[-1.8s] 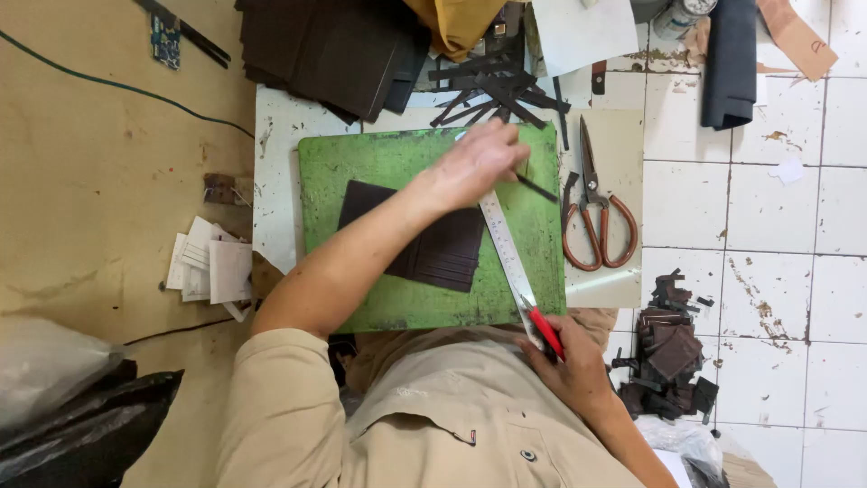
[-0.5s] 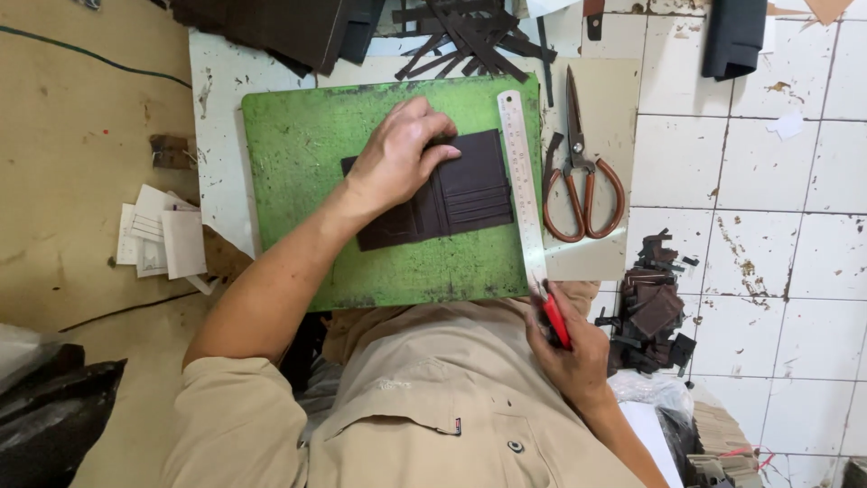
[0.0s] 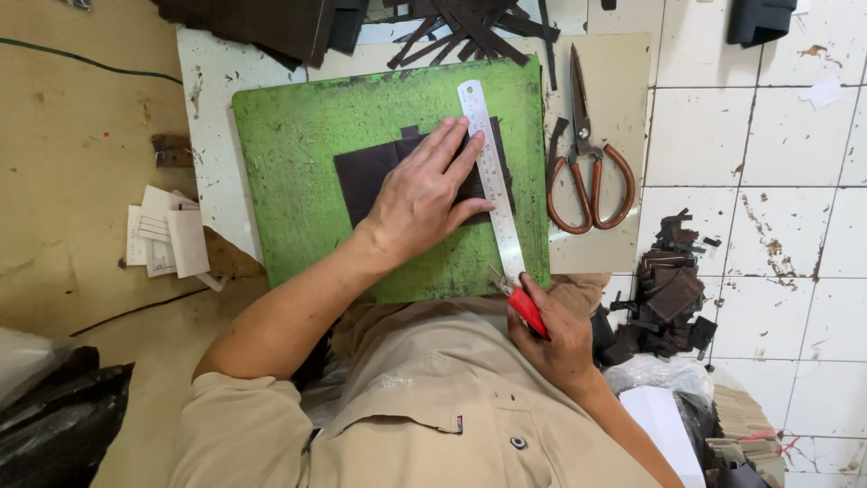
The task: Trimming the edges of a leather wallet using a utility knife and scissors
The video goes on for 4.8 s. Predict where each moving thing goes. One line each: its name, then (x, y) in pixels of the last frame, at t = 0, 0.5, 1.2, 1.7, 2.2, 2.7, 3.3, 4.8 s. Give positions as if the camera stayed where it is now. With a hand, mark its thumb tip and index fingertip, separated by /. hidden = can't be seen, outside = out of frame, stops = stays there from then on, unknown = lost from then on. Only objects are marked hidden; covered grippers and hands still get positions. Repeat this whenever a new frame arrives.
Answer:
red utility knife: (526, 309) (525, 311) (525, 309) (520, 307) (516, 304) (516, 305) (516, 304) (523, 259)
right hand: (515, 310)/(523, 281) (511, 312)/(521, 279) (508, 310)/(520, 278) (506, 305)/(517, 269) (506, 305)/(515, 269) (511, 307)/(516, 270) (508, 309)/(514, 275) (523, 306)/(533, 262)

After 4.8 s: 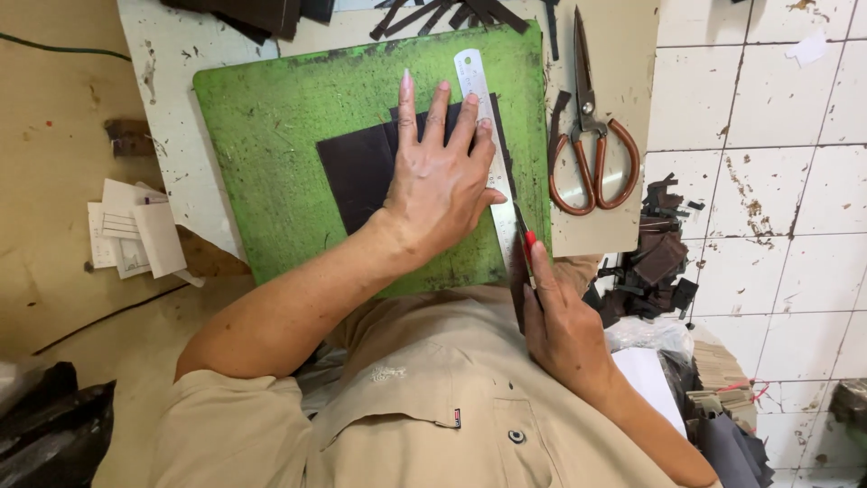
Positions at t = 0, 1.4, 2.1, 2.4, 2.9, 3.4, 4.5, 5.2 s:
dark brown leather wallet: (413, 172) (413, 172) (413, 172) (413, 172) (408, 183) (353, 217) (354, 176) (389, 189)
steel ruler: (497, 183) (502, 194) (520, 181) (520, 181) (527, 152) (461, 153) (364, 280) (364, 280)
red utility knife: (530, 245) (535, 248) (546, 292) (566, 302) (570, 274) (520, 256) (505, 307) (505, 307)
large scissors with brown handles: (588, 125) (588, 125) (588, 125) (588, 125) (588, 125) (588, 125) (585, 130) (587, 205)
thin dark leather strip: (505, 149) (505, 149) (527, 97) hidden hidden hidden hidden hidden
left hand: (507, 200)/(490, 124) (505, 200)/(489, 121) (514, 67)/(504, 71) outside (429, 190)/(405, 121) (325, 220)/(304, 191) (391, 233)/(375, 205) (422, 251)/(407, 210)
right hand: (530, 293)/(542, 249) (536, 295)/(544, 247) (514, 294)/(542, 283) (534, 303)/(557, 289) (536, 273)/(555, 256) (501, 254)/(533, 238) (569, 198)/(620, 149) (548, 272)/(564, 217)

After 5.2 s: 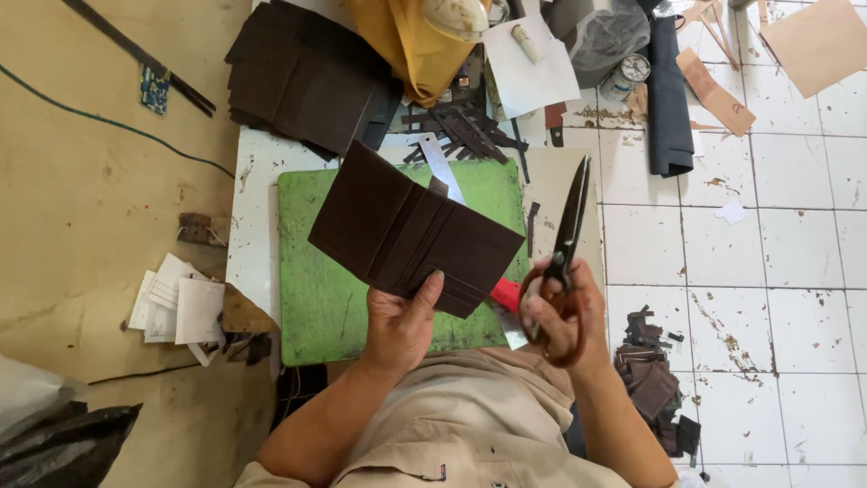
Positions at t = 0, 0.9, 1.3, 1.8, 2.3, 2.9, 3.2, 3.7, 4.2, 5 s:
dark brown leather wallet: (416, 233) (407, 236) (408, 237) (404, 237) (400, 228) (399, 226) (398, 223) (401, 224) (397, 224) (451, 280)
large scissors with brown handles: (559, 268) (525, 275) (525, 274) (525, 275) (529, 278) (535, 279) (542, 278) (533, 284) (533, 285) (537, 277)
left hand: (438, 272)/(430, 240) (435, 286)/(429, 254) (436, 290)/(432, 258) (431, 294)/(430, 261) (427, 286)/(430, 254) (427, 283)/(429, 254) (424, 281)/(427, 248) (423, 284)/(426, 251) (421, 281)/(428, 253) (437, 291)/(441, 251)
right hand: (532, 299)/(540, 262) (516, 311)/(502, 234) (513, 312)/(497, 236) (512, 313)/(489, 263) (523, 326)/(503, 292) (541, 334)/(510, 292) (549, 337)/(510, 282) (534, 341)/(507, 292) (526, 347)/(507, 299) (536, 310)/(507, 271)

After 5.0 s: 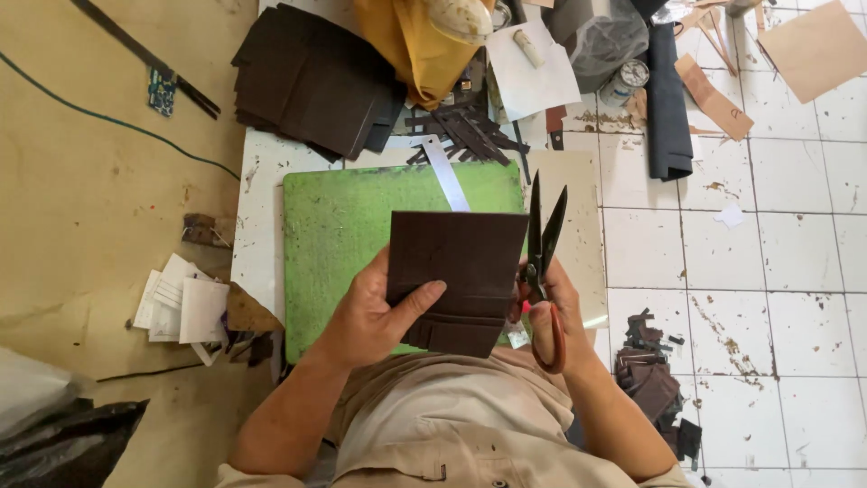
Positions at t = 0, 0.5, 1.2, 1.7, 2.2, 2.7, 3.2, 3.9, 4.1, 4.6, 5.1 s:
dark brown leather wallet: (455, 278) (467, 297) (464, 299) (457, 298) (450, 293) (453, 291) (455, 294) (454, 292) (453, 292) (453, 292) (467, 299)
large scissors with brown handles: (539, 277) (542, 284) (538, 289) (540, 288) (549, 288) (558, 289) (548, 293) stops
left hand: (441, 288)/(446, 248) (448, 305)/(456, 268) (450, 307)/(460, 269) (443, 308)/(454, 266) (437, 306)/(453, 261) (433, 299)/(448, 263) (434, 303)/(451, 266) (432, 304)/(449, 261) (432, 304)/(451, 260) (431, 302)/(450, 258) (449, 309)/(459, 269)
right hand: (539, 307)/(510, 269) (538, 306)/(505, 246) (534, 312)/(510, 263) (536, 319)/(524, 302) (543, 322)/(535, 306) (554, 320)/(532, 288) (545, 331)/(522, 293) (542, 332)/(521, 293) (542, 334)/(522, 294) (543, 331)/(529, 306) (541, 330)/(521, 304)

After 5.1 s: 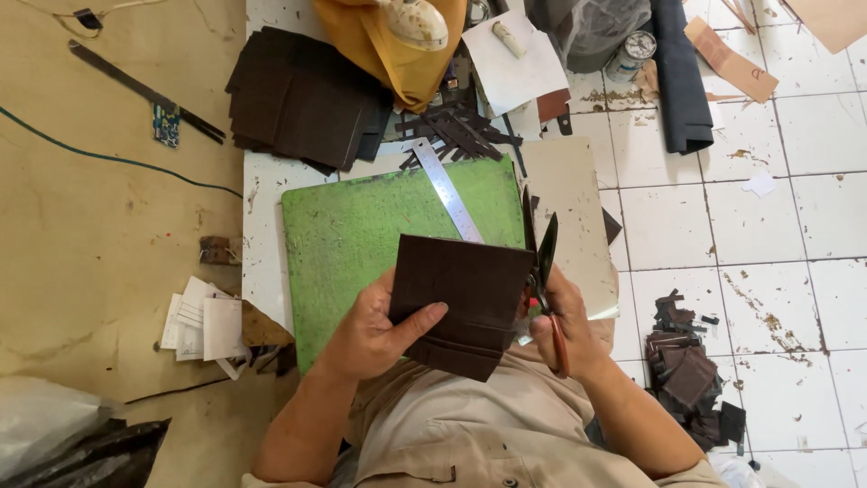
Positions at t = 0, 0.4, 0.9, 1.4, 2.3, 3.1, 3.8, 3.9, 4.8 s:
dark brown leather wallet: (459, 302) (461, 302) (461, 301) (459, 302) (456, 304) (455, 301) (450, 295) (451, 291) (653, 248)
large scissors with brown handles: (540, 285) (539, 287) (539, 285) (538, 285) (542, 288) (544, 288) (564, 228) (560, 225) (548, 224)
left hand: (443, 313)/(450, 273) (443, 314)/(451, 278) (445, 312)/(454, 275) (446, 312)/(453, 273) (437, 314)/(445, 275) (436, 313)/(447, 271) (434, 308)/(442, 270) (437, 301)/(443, 264) (519, 280)/(513, 246)
right hand: (538, 328)/(521, 302) (532, 326)/(515, 302) (531, 322)/(516, 299) (530, 322)/(518, 302) (541, 333)/(532, 310) (541, 333)/(532, 310) (548, 245)/(571, 220) (553, 245)/(571, 216) (677, 265)/(715, 240)

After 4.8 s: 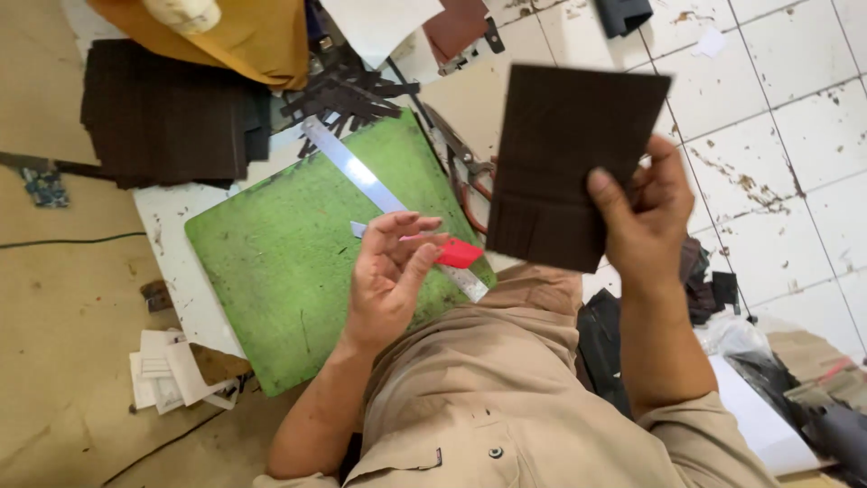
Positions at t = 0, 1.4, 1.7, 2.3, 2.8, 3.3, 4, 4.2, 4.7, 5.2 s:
dark brown leather wallet: hidden (166, 109) (228, 158) (354, 257) stops
steel ruler: (386, 203) (373, 192) (418, 179) (433, 201) (393, 227) (394, 221) (392, 218) (392, 218) (394, 221) (400, 238)
red utility knife: (444, 249) (413, 258) (471, 250) (484, 292) (449, 320) (448, 317) (440, 311) (445, 311) (447, 314) (404, 229)
left hand: (433, 248)/(418, 214) (208, 124)/(169, 64) unknown
right hand: (599, 176)/(632, 137) (429, 268)/(452, 235) (484, 269)/(501, 245) (493, 303)/(495, 260) (469, 325)/(458, 285) (469, 324)/(456, 287) (458, 321)/(450, 280) (463, 323)/(454, 282) (464, 325)/(456, 285) (436, 255)/(429, 206)

